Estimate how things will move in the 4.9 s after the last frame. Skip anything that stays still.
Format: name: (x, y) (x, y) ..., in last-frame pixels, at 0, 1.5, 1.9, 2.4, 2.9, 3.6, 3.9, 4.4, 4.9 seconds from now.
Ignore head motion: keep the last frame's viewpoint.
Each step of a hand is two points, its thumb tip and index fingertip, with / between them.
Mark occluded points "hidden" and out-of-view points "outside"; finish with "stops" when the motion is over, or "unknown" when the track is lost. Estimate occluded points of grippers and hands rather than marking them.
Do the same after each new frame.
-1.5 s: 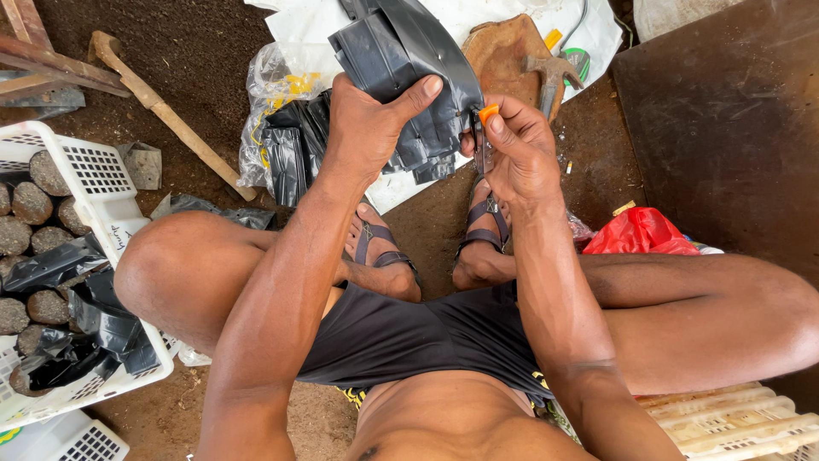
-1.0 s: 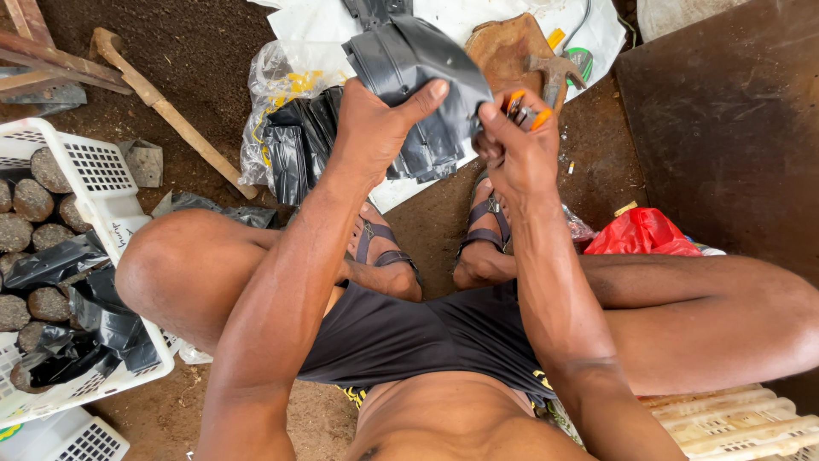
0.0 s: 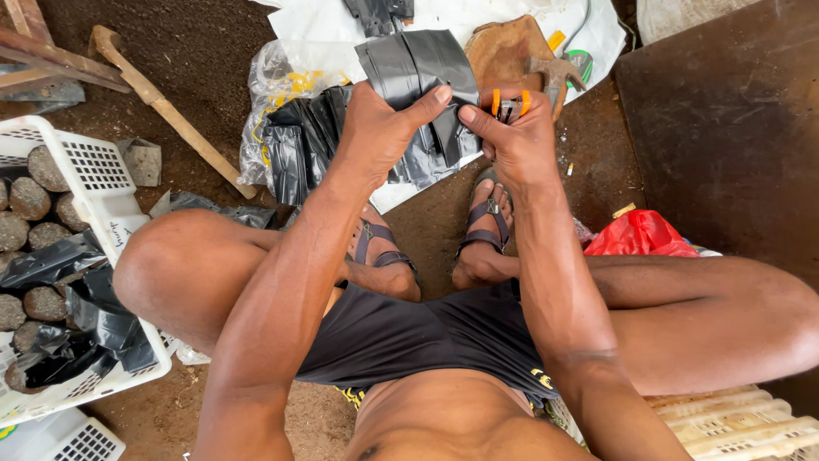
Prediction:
orange-handled metal hole punch: (509, 109) (510, 115) (510, 112) (543, 113) (581, 124) (535, 113) (549, 106) (537, 111) (494, 126)
stack of black plastic bags: (407, 79) (409, 92) (406, 89) (407, 74) (406, 73) (427, 109) (424, 109) (422, 116) (395, 89)
black plastic seedling bag: (445, 74) (457, 104) (456, 90) (487, 91) (519, 95) (463, 85) (483, 93) (463, 81) (435, 54)
left hand: (448, 96)/(440, 83) (428, 77)/(432, 99) (422, 73)/(422, 107) (429, 76)/(433, 81) (401, 76)/(401, 73) (450, 113)/(455, 98) (436, 89)/(447, 90) (462, 117)/(460, 105) (430, 81)/(428, 67)
right hand: (463, 110)/(475, 106) (481, 95)/(483, 112) (485, 94)/(480, 107) (506, 119)/(504, 93) (539, 137)/(550, 89) (485, 104)/(494, 89) (501, 97)/(509, 87) (486, 100)/(498, 89) (514, 113)/(481, 92)

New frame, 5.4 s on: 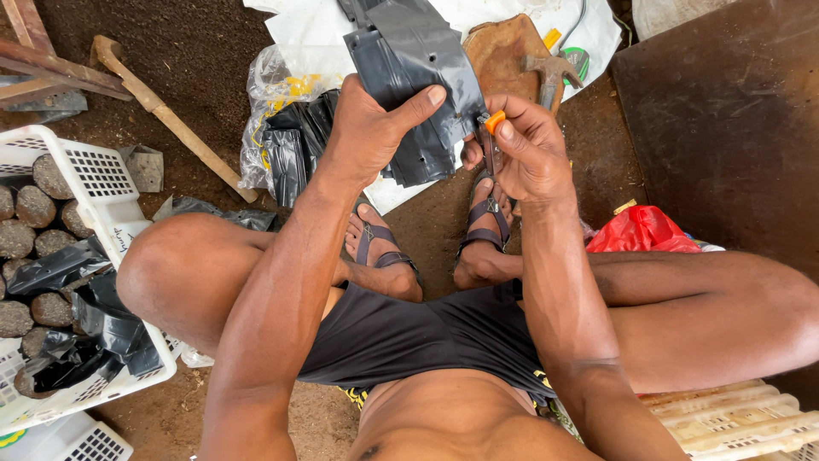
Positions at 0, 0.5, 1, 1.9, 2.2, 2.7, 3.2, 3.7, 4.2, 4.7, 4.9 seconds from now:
orange-handled metal hole punch: (490, 131) (486, 129) (517, 112) (496, 113) (507, 112) (473, 130) (473, 127) (471, 127) (490, 111) (477, 140) (480, 116)
stack of black plastic bags: (394, 85) (395, 85) (400, 98) (389, 90) (384, 86) (378, 81) (385, 85) (386, 86) (388, 90) (397, 88) (399, 85)
black plastic seedling bag: (433, 54) (433, 55) (438, 65) (419, 164) (419, 164) (419, 164) (419, 164) (419, 164) (419, 164) hidden hidden
black plastic seedling bag: hidden hidden hidden (421, 73) (419, 67) (413, 59) (420, 62) (421, 64) (425, 72) (425, 167) (425, 167)
left hand: (439, 96)/(435, 84) (440, 99)/(437, 87) (447, 105)/(442, 98) (424, 75)/(419, 98) (436, 98)/(427, 90) (430, 83)/(421, 81) (439, 96)/(429, 92) (440, 97)/(429, 97) (442, 100)/(429, 95) (421, 81)/(423, 72) (427, 83)/(422, 81)
right hand: (503, 124)/(477, 109) (500, 120)/(479, 113) (477, 102)/(487, 104) (448, 117)/(464, 119) (460, 116)/(472, 120) (485, 120)/(463, 111) (483, 115)/(464, 109) (481, 117)/(467, 112) (490, 104)/(475, 106) (458, 126)/(462, 133) (479, 107)/(465, 113)

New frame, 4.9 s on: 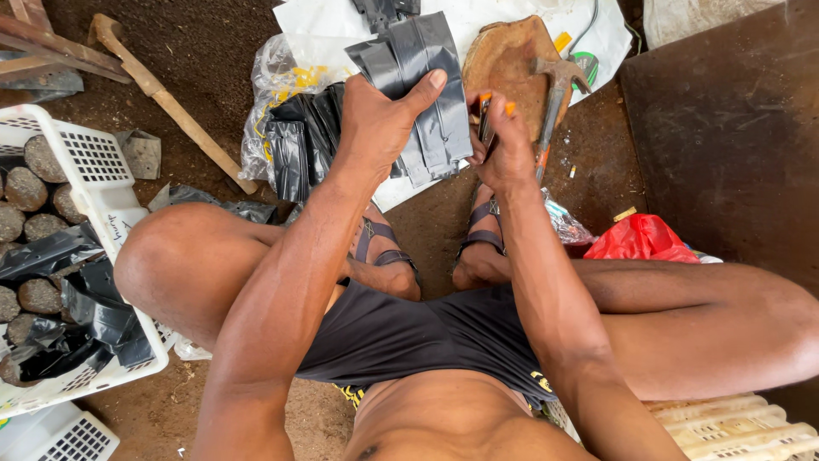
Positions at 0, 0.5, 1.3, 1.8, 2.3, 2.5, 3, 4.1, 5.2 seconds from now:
orange-handled metal hole punch: (490, 115) (513, 111) (583, 119) (529, 114) (493, 121) (485, 122) (490, 117) (528, 105) (526, 106)
stack of black plastic bags: (412, 79) (414, 82) (412, 75) (432, 124) (394, 72) (394, 72) (402, 75) (411, 89) (415, 104)
black plastic seedling bag: hidden (457, 83) (540, 75) (481, 87) (436, 42) (436, 42) (450, 53) (468, 68) hidden
left hand: (442, 79)/(436, 76) (447, 94)/(444, 86) (407, 72)/(420, 79) (470, 116)/(465, 107) (433, 65)/(428, 61) (439, 70)/(430, 82) (452, 78)/(440, 78) (442, 79)/(445, 78) (451, 92)/(446, 86)
right hand: (490, 106)/(475, 112) (468, 106)/(485, 119) (545, 106)/(547, 79) (483, 111)/(490, 84) (514, 108)/(479, 95) (508, 107)/(477, 100) (511, 99)/(482, 94) (485, 100)/(496, 102) (479, 113)/(492, 111)

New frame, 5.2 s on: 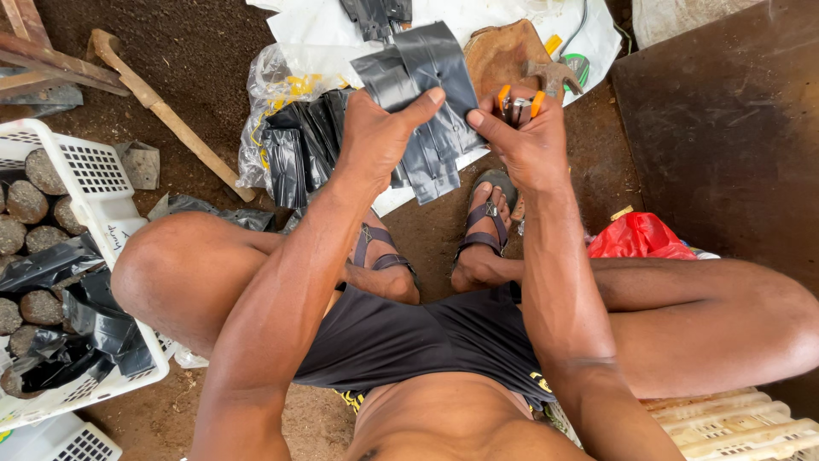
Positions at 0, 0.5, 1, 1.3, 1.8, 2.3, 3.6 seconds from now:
orange-handled metal hole punch: (518, 108) (483, 127) (486, 123) (486, 123) (522, 104) (489, 129) (517, 119)
stack of black plastic bags: (407, 108) (385, 77) (398, 85) (399, 86) (406, 96) (410, 92) (405, 83)
black plastic seedling bag: (440, 77) (427, 51) (439, 58) (440, 59) (451, 72) (424, 166) (424, 166)
black plastic seedling bag: hidden hidden hidden hidden hidden (438, 91) (469, 84)
left hand: (442, 95)/(438, 89) (421, 71)/(417, 77) (436, 83)/(433, 84) (437, 83)/(431, 85) (436, 88)/(433, 91) (421, 73)/(421, 79) (434, 86)/(434, 85)
right hand: (472, 115)/(484, 114) (501, 114)/(475, 106) (499, 110)/(479, 106) (498, 110)/(481, 107) (486, 98)/(494, 105) (465, 119)/(471, 123) (464, 117)/(477, 116)

